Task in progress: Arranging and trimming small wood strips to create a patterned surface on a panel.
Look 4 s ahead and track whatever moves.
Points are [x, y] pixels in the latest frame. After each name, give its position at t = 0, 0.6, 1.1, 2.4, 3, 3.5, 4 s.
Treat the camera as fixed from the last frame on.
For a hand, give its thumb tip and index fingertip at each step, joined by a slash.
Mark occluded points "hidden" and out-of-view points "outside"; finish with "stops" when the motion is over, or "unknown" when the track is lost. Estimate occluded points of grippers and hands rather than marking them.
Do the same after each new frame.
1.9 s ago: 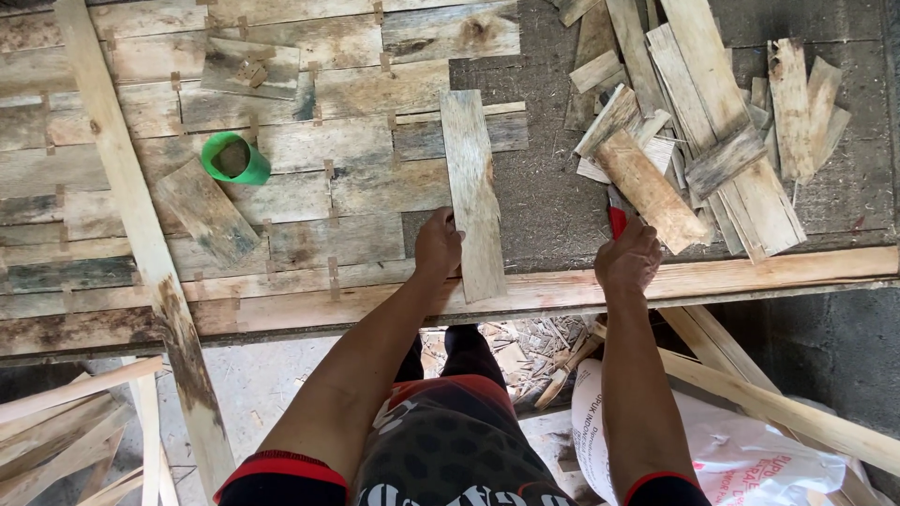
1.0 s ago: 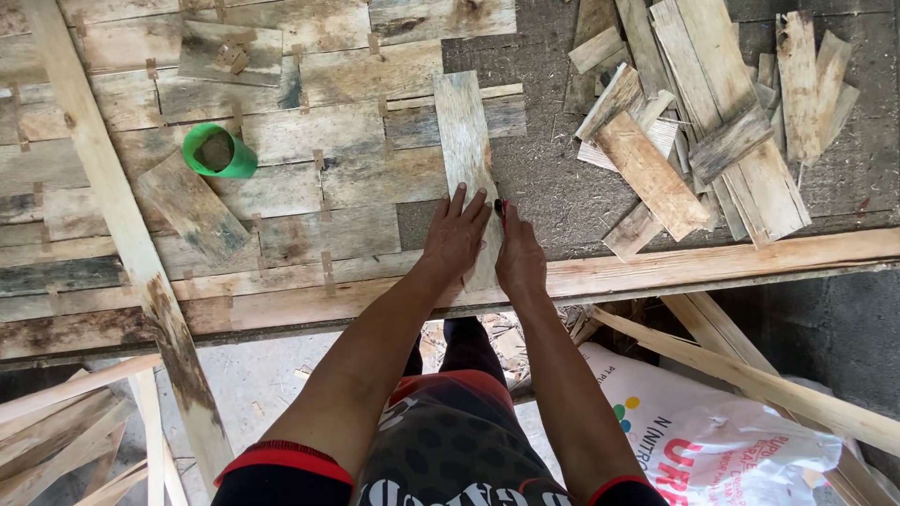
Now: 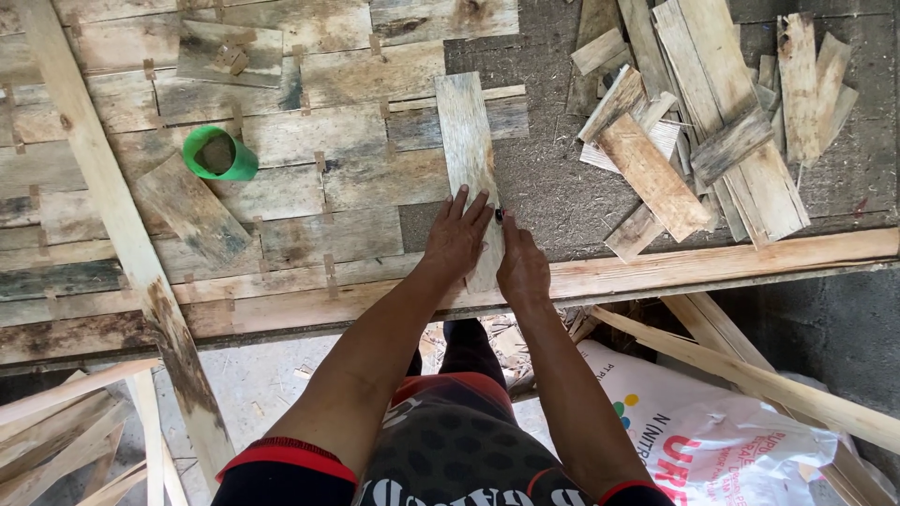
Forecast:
pale wide wood strip: [467, 180] [467, 180] [472, 183] [475, 184] [480, 181] [521, 189] [467, 247]
red utility knife: [502, 222] [510, 249] [575, 202] [512, 260] [608, 216] [614, 228] [614, 228]
left hand: [484, 246]/[490, 204] [487, 247]/[492, 206] [481, 246]/[453, 206] [486, 255]/[491, 215] [479, 240]/[462, 221] [449, 251]/[448, 238] [417, 287]/[423, 274]
right hand: [512, 256]/[512, 210] [520, 278]/[518, 239] [575, 246]/[581, 196] [527, 283]/[523, 250] [591, 250]/[606, 206] [516, 239]/[526, 205] [502, 270]/[488, 215]

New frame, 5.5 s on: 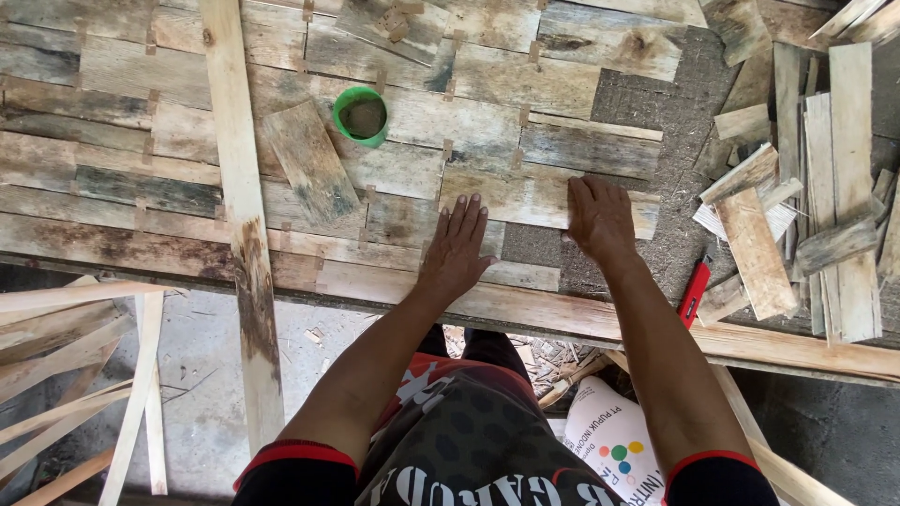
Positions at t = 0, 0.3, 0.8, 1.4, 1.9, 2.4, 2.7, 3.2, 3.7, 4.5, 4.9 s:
pale wide wood strip: [548, 202] [546, 200] [553, 204] [568, 213] [569, 216] [575, 220] [582, 225] [593, 230] stops
orange-tan wood strip: [755, 253] [755, 253] [755, 253] [755, 253] [755, 253] [755, 253] [755, 253] [747, 257] [744, 270] [555, 245] [554, 242]
left hand: [495, 261]/[483, 209] [496, 261]/[481, 209] [496, 262]/[481, 208] [520, 254]/[509, 206] [510, 255]/[492, 204] [511, 256]/[496, 204] [510, 257]/[510, 207] [504, 249]/[504, 208] [497, 249]/[495, 229] [531, 246]/[532, 205] [529, 248]/[534, 202]
right hand: [568, 197]/[572, 180] [566, 217]/[572, 177] [595, 237]/[612, 208] [595, 240]/[610, 209] [607, 227]/[607, 203] [606, 228]/[605, 204] [603, 228]/[605, 203] [726, 294]/[776, 268] [711, 310]/[780, 299] [520, 285]/[569, 256] [521, 283]/[570, 255]

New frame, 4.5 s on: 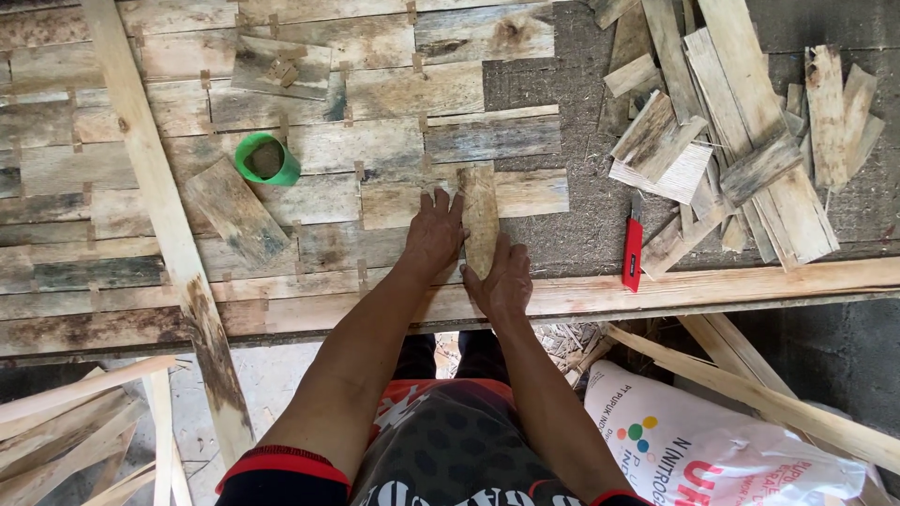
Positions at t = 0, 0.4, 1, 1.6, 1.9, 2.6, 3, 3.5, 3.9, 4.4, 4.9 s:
red utility knife: [633, 249] [633, 249] [633, 249] [633, 249] [633, 249] [633, 249] [633, 249] [637, 243] [572, 228] [505, 210] [502, 206]
left hand: [467, 233]/[457, 193] [465, 235]/[457, 190] [464, 236]/[459, 190] [466, 237]/[458, 190] [465, 236]/[459, 189] [464, 236]/[459, 188] [467, 240]/[456, 190] [468, 240]/[458, 196] [465, 239]/[481, 192] stops
right hand: [463, 272]/[504, 234] [463, 270]/[503, 233] [462, 268]/[503, 232] [461, 267]/[503, 231] [462, 268]/[501, 231] [460, 269]/[502, 232] [457, 267]/[501, 232] [624, 257]/[656, 248] [572, 242]/[580, 237] [505, 230]/[516, 196] [508, 220]/[513, 193]

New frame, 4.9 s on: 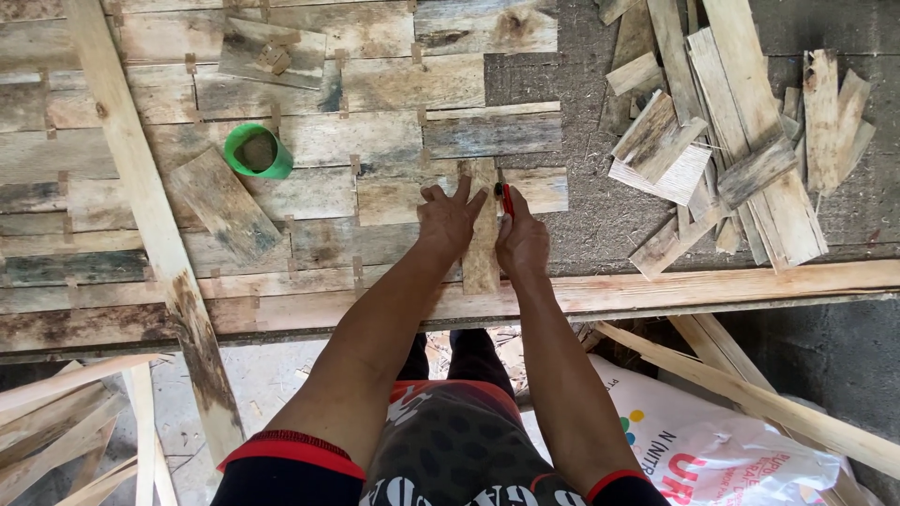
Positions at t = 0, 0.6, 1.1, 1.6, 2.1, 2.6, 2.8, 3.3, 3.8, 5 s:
red utility knife: [505, 201] [499, 204] [502, 233] [512, 239] [503, 198] [501, 216] [502, 233] [518, 225] [502, 198] [525, 250]
right hand: [508, 214]/[514, 187] [505, 217]/[504, 195] [505, 247]/[507, 225] [513, 253]/[516, 224] [507, 209]/[509, 185] [506, 221]/[504, 205] [508, 248]/[505, 223] [522, 235]/[522, 209] [508, 207]/[506, 182] [528, 261]/[527, 233]

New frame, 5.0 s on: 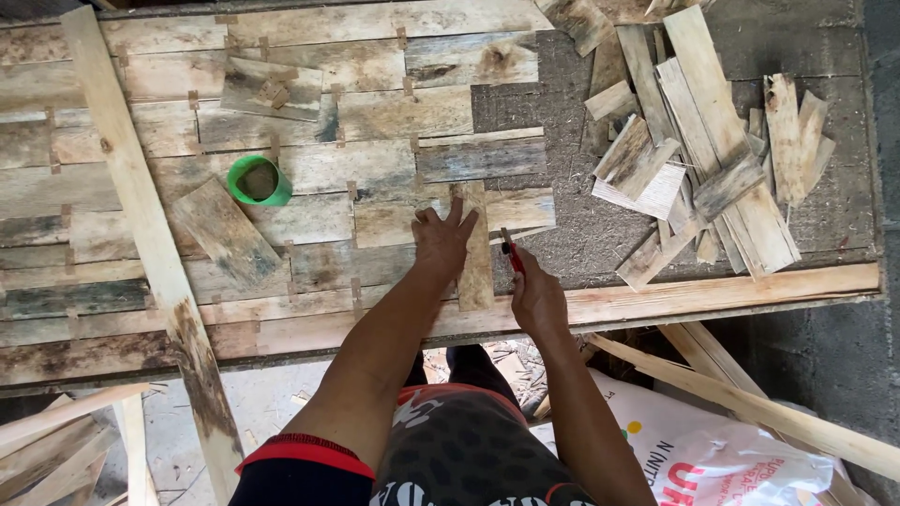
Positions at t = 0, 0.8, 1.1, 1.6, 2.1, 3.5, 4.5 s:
red utility knife: [515, 260] [510, 255] [503, 244] [528, 252] [652, 255] [645, 265] [645, 265]
orange-tan wood strip: [472, 246] [472, 246] [466, 240] [493, 235] [620, 232] stops
short pale wood offcut: hidden hidden hidden hidden hidden [524, 210] [591, 167]
left hand: [453, 267]/[472, 211] [445, 255]/[442, 204] [422, 252]/[432, 228] [429, 252]/[432, 233] [459, 270]/[467, 234] stops
right hand: [518, 272]/[516, 246] [484, 283]/[498, 261] [455, 277]/[496, 248] [505, 264]/[510, 262] [624, 262]/[636, 259] [537, 220]/[552, 222] [600, 171]/[603, 164]

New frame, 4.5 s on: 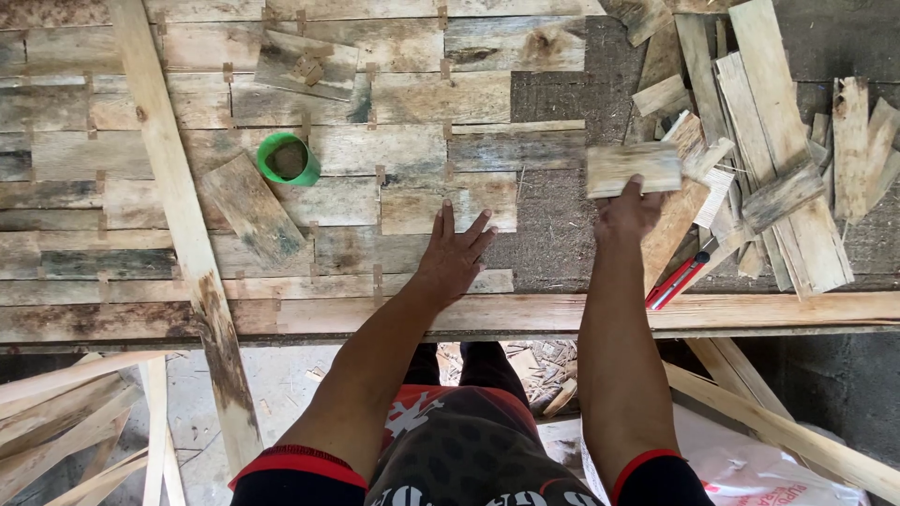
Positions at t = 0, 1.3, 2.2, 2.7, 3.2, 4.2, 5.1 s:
red utility knife: [681, 278] [681, 273] [520, 220] [515, 224] [534, 280] [594, 267] [594, 267]
short pale wood offcut: [633, 169] [686, 197] stops
right hand: [641, 173]/[645, 165] [674, 272]/[706, 276] [520, 231]/[529, 204] [516, 230]/[522, 205] [531, 293]/[534, 269] [513, 229]/[518, 233] [515, 223]/[522, 226]

